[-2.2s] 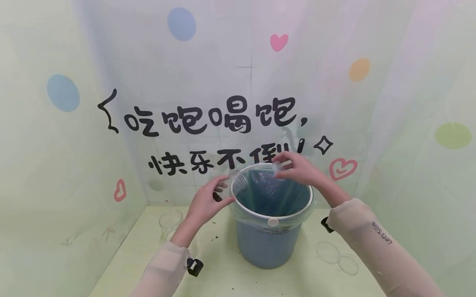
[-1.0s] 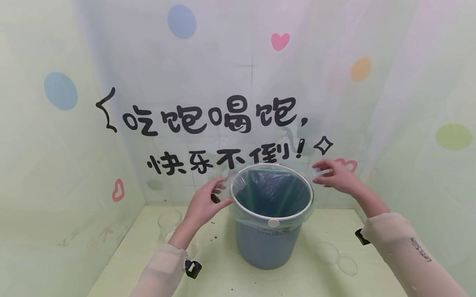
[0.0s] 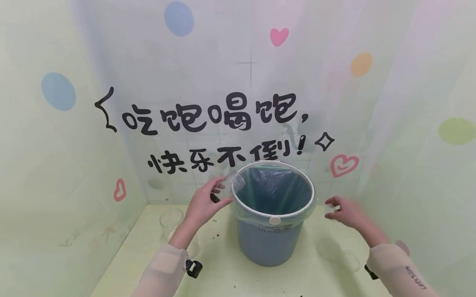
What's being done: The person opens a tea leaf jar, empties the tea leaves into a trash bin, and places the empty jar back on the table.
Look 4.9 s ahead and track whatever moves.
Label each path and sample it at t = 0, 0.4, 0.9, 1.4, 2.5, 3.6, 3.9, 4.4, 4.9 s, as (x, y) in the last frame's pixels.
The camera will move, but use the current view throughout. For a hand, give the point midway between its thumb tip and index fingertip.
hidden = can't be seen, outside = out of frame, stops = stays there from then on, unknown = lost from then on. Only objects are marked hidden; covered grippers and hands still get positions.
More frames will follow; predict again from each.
clear plastic tea jar: (225, 186) (224, 187) (225, 188) (225, 189) (225, 187) (224, 185) (224, 182) (225, 176) (231, 158)
clear round jar lid: (331, 210) (325, 238) (332, 269) hidden (338, 267) stops
right hand: (318, 210) (315, 237) (322, 268) unknown

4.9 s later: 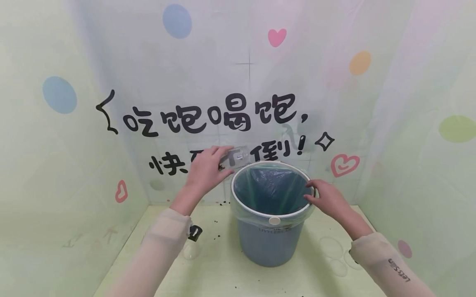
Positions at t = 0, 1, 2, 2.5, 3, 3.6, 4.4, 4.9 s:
clear plastic tea jar: (231, 158) (237, 147) (241, 148) (244, 149) (245, 151) (247, 156) (249, 174) (249, 178)
left hand: (226, 159) (228, 143) (230, 141) (233, 141) (236, 146) (238, 152) (239, 164) (239, 171)

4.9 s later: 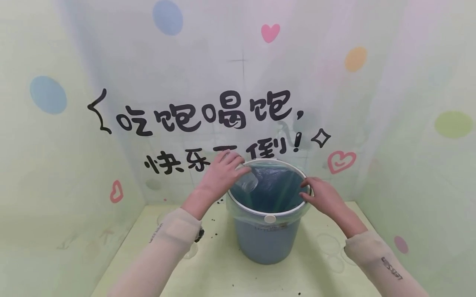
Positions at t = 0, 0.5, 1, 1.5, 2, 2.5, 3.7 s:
clear plastic tea jar: (244, 177) (237, 164) (228, 173) (207, 175) (169, 182) (146, 218) hidden
left hand: (233, 170) (229, 159) (219, 165) (200, 173) (160, 182) (138, 220) unknown

